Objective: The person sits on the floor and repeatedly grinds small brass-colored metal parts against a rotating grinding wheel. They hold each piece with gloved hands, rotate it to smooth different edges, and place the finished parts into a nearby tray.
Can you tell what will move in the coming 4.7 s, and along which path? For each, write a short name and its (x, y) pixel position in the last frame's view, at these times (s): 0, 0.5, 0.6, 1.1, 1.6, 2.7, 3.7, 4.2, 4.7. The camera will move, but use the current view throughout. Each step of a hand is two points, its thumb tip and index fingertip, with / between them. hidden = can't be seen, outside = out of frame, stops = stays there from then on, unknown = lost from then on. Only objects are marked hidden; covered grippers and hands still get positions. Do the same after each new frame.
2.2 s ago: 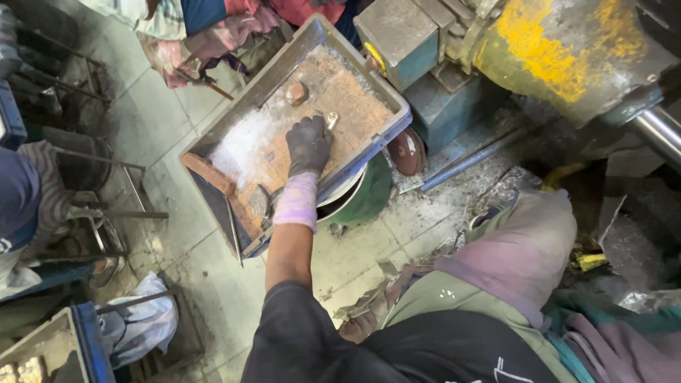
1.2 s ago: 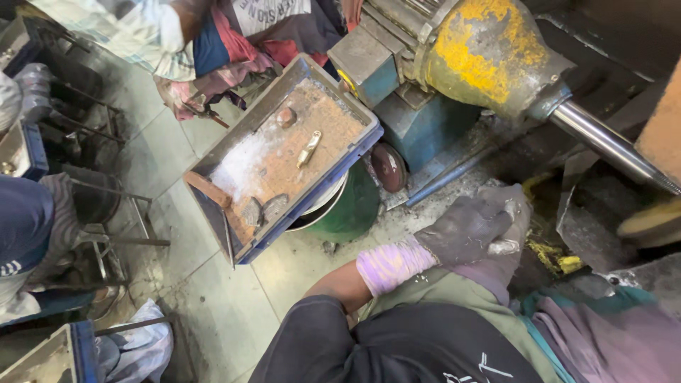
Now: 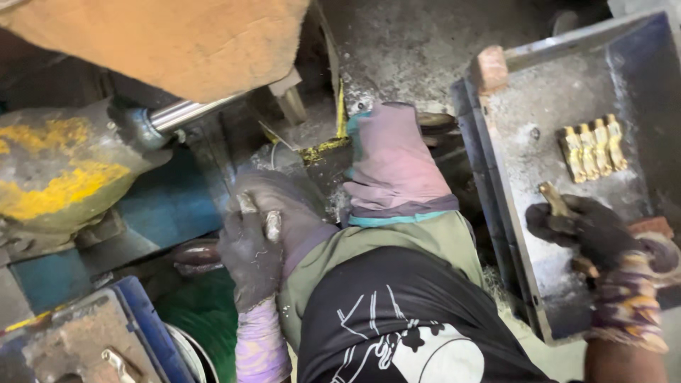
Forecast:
brass lever handle: (558, 204) (586, 119) (532, 107) (292, 174) (298, 152) (307, 154) (301, 155) (289, 160) (296, 154)
left hand: (276, 212)/(247, 192) (275, 214)/(250, 194) (279, 209)/(258, 191) (285, 182)/(275, 161) (293, 153)/(285, 151) (303, 152)/(306, 147) (305, 148)/(299, 145) (292, 162)/(281, 159) (291, 157)/(280, 152)
right hand: (558, 219)/(553, 210) (558, 156)/(553, 124) (501, 146)/(507, 122) (304, 202)/(298, 165) (310, 170)/(308, 173) (302, 168)/(296, 157) (295, 185)/(291, 170) (296, 179)/(284, 165) (312, 167)/(308, 168)

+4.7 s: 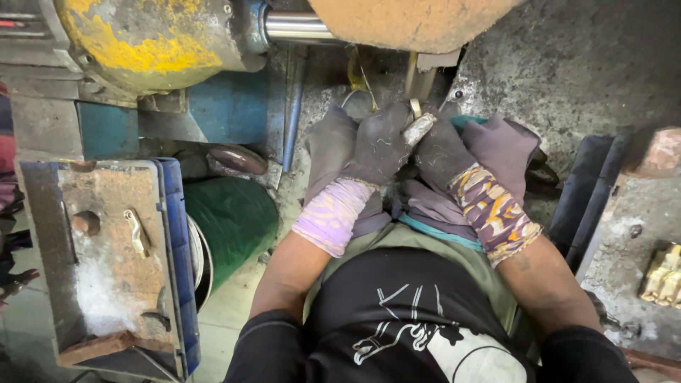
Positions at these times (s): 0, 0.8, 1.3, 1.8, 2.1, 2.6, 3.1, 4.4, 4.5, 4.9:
brass lever handle: (416, 117) (421, 110) (442, 124) (428, 114) (419, 110) (416, 109) (427, 125) (433, 112) (432, 108) (432, 104)
left hand: (429, 121)/(418, 110) (431, 108)/(417, 107) (418, 158)/(399, 136) (410, 145)/(401, 118) (410, 126)/(414, 111) (408, 125)/(408, 120) (421, 147)/(415, 132) (410, 96)/(417, 87) (405, 92)/(415, 90) (395, 79)/(407, 84)
right hand: (414, 136)/(408, 134) (413, 141)/(405, 134) (418, 144)/(420, 120) (409, 130)/(409, 115) (399, 125)/(404, 118) (396, 113)/(404, 118) (416, 126)/(410, 129) (446, 137)/(433, 132) (466, 116)/(446, 111) (444, 116)/(439, 111)

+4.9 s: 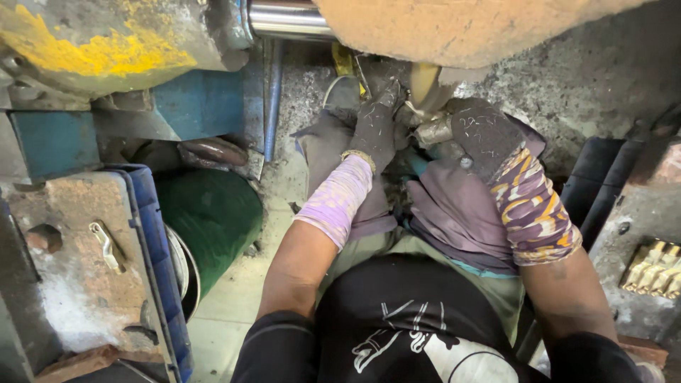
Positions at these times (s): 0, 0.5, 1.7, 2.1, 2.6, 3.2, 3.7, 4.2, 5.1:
brass lever handle: (424, 113) (406, 109) (411, 134) (409, 130) (417, 163) (420, 252) (466, 212) (385, 131) (398, 115)
reddish-brown polishing compound block: (665, 163) (665, 163) (665, 163) (665, 163) (665, 163) (665, 163) (665, 163) (680, 135) (421, 136)
left hand: (384, 86)/(397, 90) (375, 95)/(384, 84) (389, 90)/(399, 111) (386, 88)/(393, 106) (379, 121)/(374, 112) (322, 203)/(324, 169) (401, 187)/(415, 175) (362, 110)/(369, 102) (379, 107)/(385, 86)
right hand: (435, 126)/(430, 119) (425, 126)/(412, 127) (423, 144)/(405, 133) (434, 145)/(416, 131) (422, 194)/(394, 165) (418, 324)/(387, 248) (490, 236)/(455, 199) (623, 130)/outside (407, 147)/(404, 147)

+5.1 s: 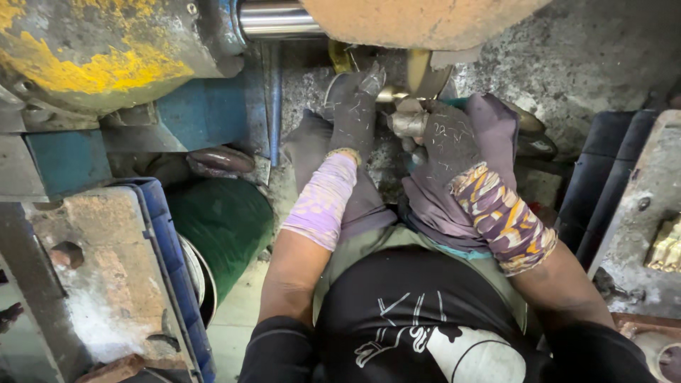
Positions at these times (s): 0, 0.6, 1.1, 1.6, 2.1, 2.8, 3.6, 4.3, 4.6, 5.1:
brass lever handle: (392, 95) (393, 95) (393, 107) (398, 108) (401, 92) (405, 89) (398, 100) (406, 101) (393, 96) (407, 120)
reddish-brown polishing compound block: (410, 109) (433, 108) (670, 89) (670, 129) stops
left hand: (372, 89)/(377, 67) (371, 86)/(371, 73) (362, 95)/(370, 81) (360, 89)/(360, 77) (372, 71)/(381, 62) (379, 89)/(379, 57) (382, 76)/(382, 83) (390, 78)/(388, 84) (377, 72)/(373, 72) (389, 123)/(385, 113)
right hand: (399, 122)/(397, 124) (425, 117)/(424, 110) (632, 94)/outside (439, 122)/(450, 110) (410, 108)/(423, 96) (412, 102)/(421, 88) (407, 106)/(405, 105) (412, 109)/(409, 107) (402, 113)/(402, 103) (401, 163)/(392, 149)

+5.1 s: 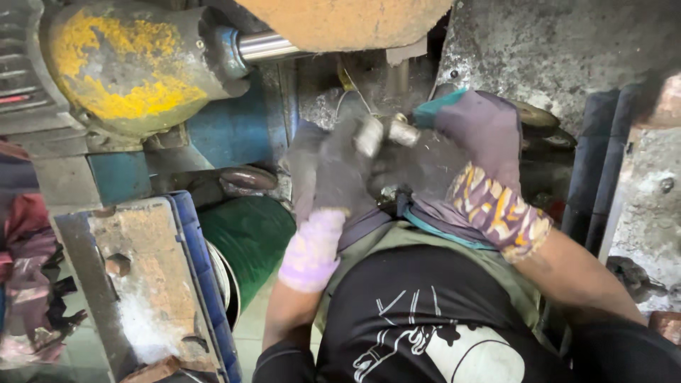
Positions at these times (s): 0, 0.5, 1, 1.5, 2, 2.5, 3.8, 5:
brass lever handle: (387, 126) (406, 147) (405, 107) (413, 100) (400, 111) (402, 106) (419, 118) (416, 104)
left hand: (370, 130)/(368, 121) (337, 184)/(333, 149) (359, 113)/(362, 109) (369, 95)/(381, 103) (346, 122)/(361, 116) (359, 119)/(362, 104) (388, 109)/(399, 119) (377, 95)/(387, 96)
right hand: (386, 166)/(375, 154) (414, 157)/(414, 137) (432, 93)/(425, 93) (441, 71)/(435, 78) (432, 83)/(420, 94) (432, 78)/(426, 80) (433, 126)/(437, 117) (418, 116)/(426, 98)

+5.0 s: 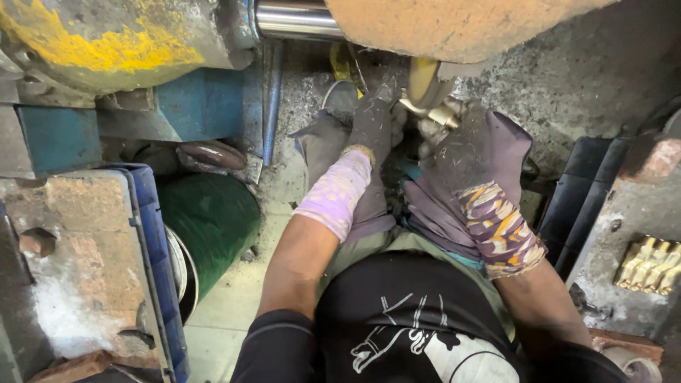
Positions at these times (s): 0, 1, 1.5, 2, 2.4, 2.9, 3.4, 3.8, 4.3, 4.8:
brass lever handle: (429, 111) (436, 115) (444, 110) (439, 144) (431, 131) (435, 109) (443, 107) (428, 167) (423, 203) (407, 164)
left hand: (388, 93)/(397, 97) (394, 83)/(402, 88) (396, 84)/(407, 88) (390, 119)/(397, 100) (382, 107)/(393, 107) (389, 89)/(398, 96) (392, 83)/(400, 98) (359, 148)/(367, 127) (369, 159)/(378, 131) (386, 112)/(396, 105)
right hand: (432, 123)/(442, 107) (430, 126)/(446, 111) (437, 118)/(450, 103) (441, 167)/(453, 148) (455, 149)/(448, 125) (436, 117)/(438, 103) (441, 118)/(440, 129) (437, 191)/(431, 187) (420, 241)/(434, 195) (421, 206)/(395, 179)

